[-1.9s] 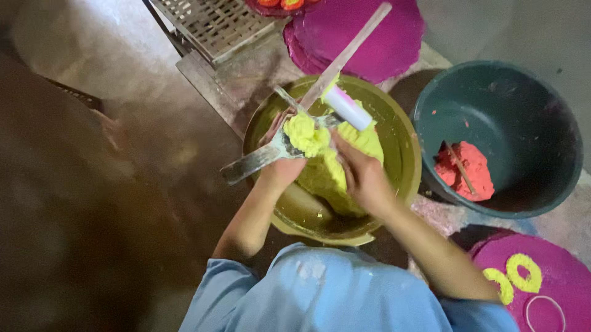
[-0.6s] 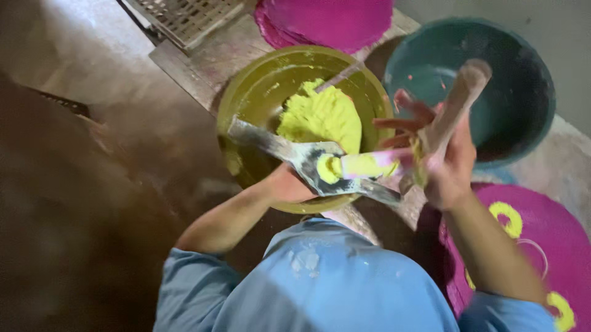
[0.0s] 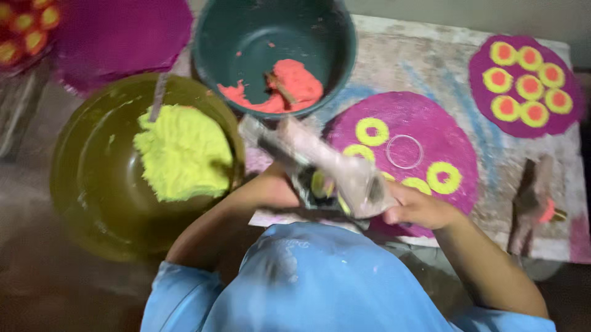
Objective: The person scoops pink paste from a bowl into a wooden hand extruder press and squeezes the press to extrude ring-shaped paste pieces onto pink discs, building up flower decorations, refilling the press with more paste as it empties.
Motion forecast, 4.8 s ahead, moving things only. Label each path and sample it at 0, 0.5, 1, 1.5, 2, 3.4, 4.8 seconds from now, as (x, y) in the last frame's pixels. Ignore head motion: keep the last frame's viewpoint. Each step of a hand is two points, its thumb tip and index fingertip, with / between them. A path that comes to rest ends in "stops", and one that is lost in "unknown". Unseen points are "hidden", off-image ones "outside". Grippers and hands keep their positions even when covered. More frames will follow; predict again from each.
hand extruder press with yellow paste: (332, 180) (539, 212) (427, 196) (443, 172) (406, 151) (508, 196) (430, 138)
left hand: (330, 192)/(340, 171) (369, 173)/(383, 164) (376, 129)/(403, 126) (383, 110)/(401, 96) (352, 92)/(360, 91) (360, 180)/(405, 150) (378, 75)/(392, 89)
right hand: (379, 220)/(350, 184) (498, 262)/(486, 220) (477, 241)/(415, 222) (482, 197)/(451, 212) (435, 171)/(427, 207) (555, 242)/(476, 224) (454, 155)/(452, 189)

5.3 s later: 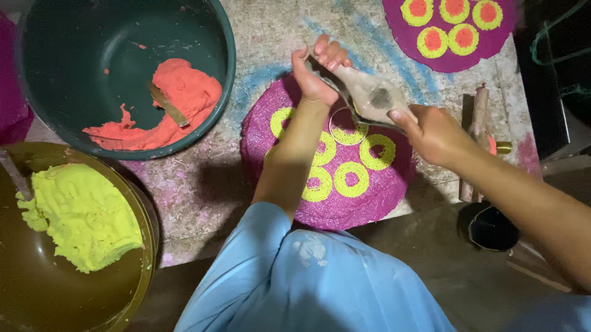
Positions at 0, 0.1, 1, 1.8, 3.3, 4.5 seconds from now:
hand extruder press with yellow paste: (371, 97) (363, 95) (469, 117) (355, 97) (399, 54) (375, 60)
wooden extruder press with pink paste: (479, 138) (479, 138) (479, 138) (479, 138) (479, 138) (492, 164)
thin metal ring: (348, 125) (348, 125) (348, 125) (348, 125) (322, 88) (228, 194)
left hand: (305, 46)/(316, 54) (296, 41)/(307, 51) (345, 146)/(355, 89) (267, 28)/(313, 24) (326, 71)/(329, 49) (240, 212)/(212, 174)
right hand: (394, 113)/(406, 126) (385, 112)/(392, 121) (503, 144)/(457, 140) (391, 102)/(387, 138) (432, 70)/(429, 94) (418, 104)/(451, 82)

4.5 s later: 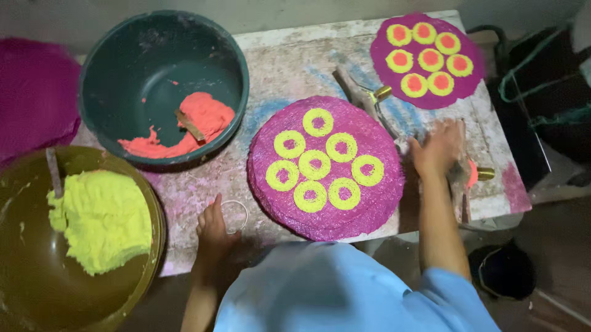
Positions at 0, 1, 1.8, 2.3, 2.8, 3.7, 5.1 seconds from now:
wooden extruder press with pink paste: (462, 172) (210, 251) outside (36, 206) outside outside (78, 93)
flat wooden spatula: (190, 126) (190, 126) (190, 126) (190, 126) (190, 126) hidden (172, 134)
left hand: (241, 235)/(218, 196) (302, 223)/(311, 196) (217, 250)/(219, 219) (145, 189)/(127, 179) (206, 203)/(210, 186) (149, 180)/(172, 163) (147, 107)/(149, 110)
right hand: (408, 138)/(435, 118) (350, 228)/(343, 195) (224, 211)/(194, 209) (244, 107)/(231, 99) (207, 203)/(192, 170) (232, 62)/(219, 63) (215, 141)/(197, 135)

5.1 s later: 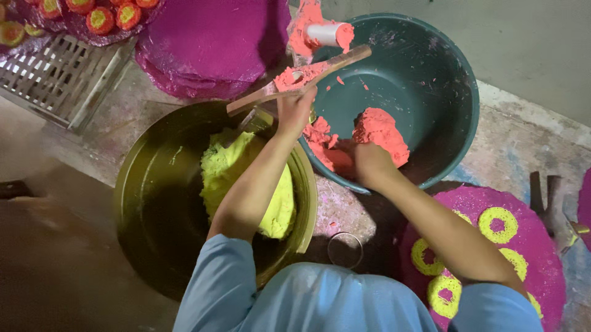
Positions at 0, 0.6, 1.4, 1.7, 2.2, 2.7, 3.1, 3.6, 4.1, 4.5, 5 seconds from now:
wooden extruder press with pink paste: (303, 72) (307, 69) (311, 68) (309, 69) (298, 72) (297, 76) (302, 73) (308, 70) (311, 72) (313, 67) (361, 118)
flat wooden spatula: (340, 145) (347, 126) (357, 94) (404, 131) (371, 162) (332, 157) (337, 165) (336, 155) (353, 164) (372, 168) (399, 116)
lump of pink paste: (379, 136) (364, 144) (367, 147) (372, 139) (375, 140) (378, 140) (378, 140) (378, 140) (378, 140) (375, 143) (378, 180)
left hand: (314, 89)/(313, 92) (318, 84)/(315, 86) (321, 84)/(319, 88) (321, 85)/(316, 98) (311, 89)/(312, 93) (310, 92)/(309, 94) (313, 89)/(312, 93) (317, 89)/(315, 89) (321, 87)/(319, 87) (324, 84)/(320, 82) (368, 134)/(377, 104)
right hand: (353, 159)/(339, 141) (380, 136)/(381, 137) (367, 107)/(355, 96) (418, 144)/(401, 132) (397, 175)/(375, 154) (351, 179)/(348, 169) (353, 182)/(342, 162) (352, 172)/(342, 155) (361, 174)/(356, 167) (390, 175)/(378, 164) (437, 133)/(434, 127)

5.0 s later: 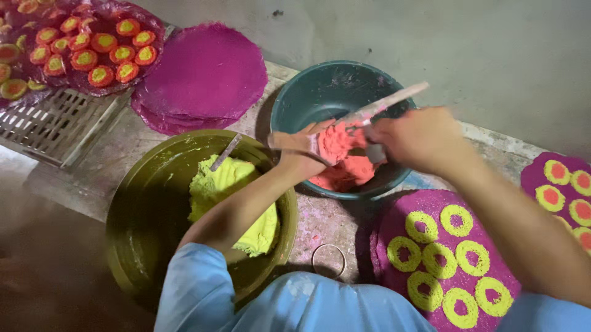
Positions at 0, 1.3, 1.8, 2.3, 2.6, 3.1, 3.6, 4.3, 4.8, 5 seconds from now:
wooden extruder press with pink paste: (331, 140) (321, 149) (306, 130) (311, 118) (295, 101) (379, 194) (397, 304) (450, 281) (431, 246) (432, 250)
flat wooden spatula: (360, 135) (337, 150) (327, 114) (344, 129) (326, 152) (318, 165) stops
left hand: (338, 153)/(342, 128) (318, 160)/(319, 123) (313, 134)/(306, 112) (321, 122)/(292, 82) (301, 110)/(271, 79) (354, 223)/(369, 213) (386, 300)/(391, 277) (379, 203)/(439, 185) (380, 175)/(393, 181) (379, 177)/(392, 184)
right hand: (392, 145)/(390, 142) (354, 162)/(354, 155) (349, 146)/(349, 130) (352, 147)/(349, 135) (343, 165)/(337, 155) (453, 170)/(405, 128) (413, 326)/outside (493, 312)/(441, 316) (457, 278)/(440, 300) (456, 279)/(445, 307)

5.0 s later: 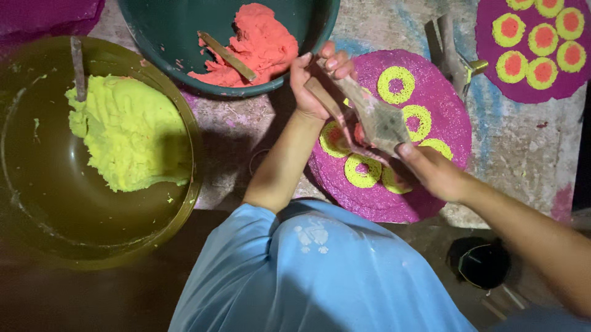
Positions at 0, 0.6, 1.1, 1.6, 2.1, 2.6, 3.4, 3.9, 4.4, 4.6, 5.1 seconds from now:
wooden extruder press with pink paste: (377, 123) (406, 154) (401, 149) (417, 120) (404, 117) (517, 166) (394, 154) (386, 144) (417, 164) (423, 165) (420, 157)
left hand: (306, 53)/(322, 57) (343, 86)/(362, 84) (344, 75)/(360, 81) (355, 42)/(372, 48) (348, 29)/(379, 40) (325, 168)/(306, 144) (324, 67)/(371, 78) (314, 68)/(338, 88) (360, 82)/(378, 102) (370, 85)/(387, 106) (379, 68)/(395, 93)
right hand: (403, 145)/(397, 174) (441, 178)/(422, 205) (425, 173)/(418, 193) (440, 143)/(430, 166) (426, 141)/(412, 155) (499, 224)/(454, 195) (426, 168)/(404, 191) (410, 160)/(405, 187) (450, 186)/(432, 216) (444, 188)/(437, 214) (440, 179)/(426, 206)

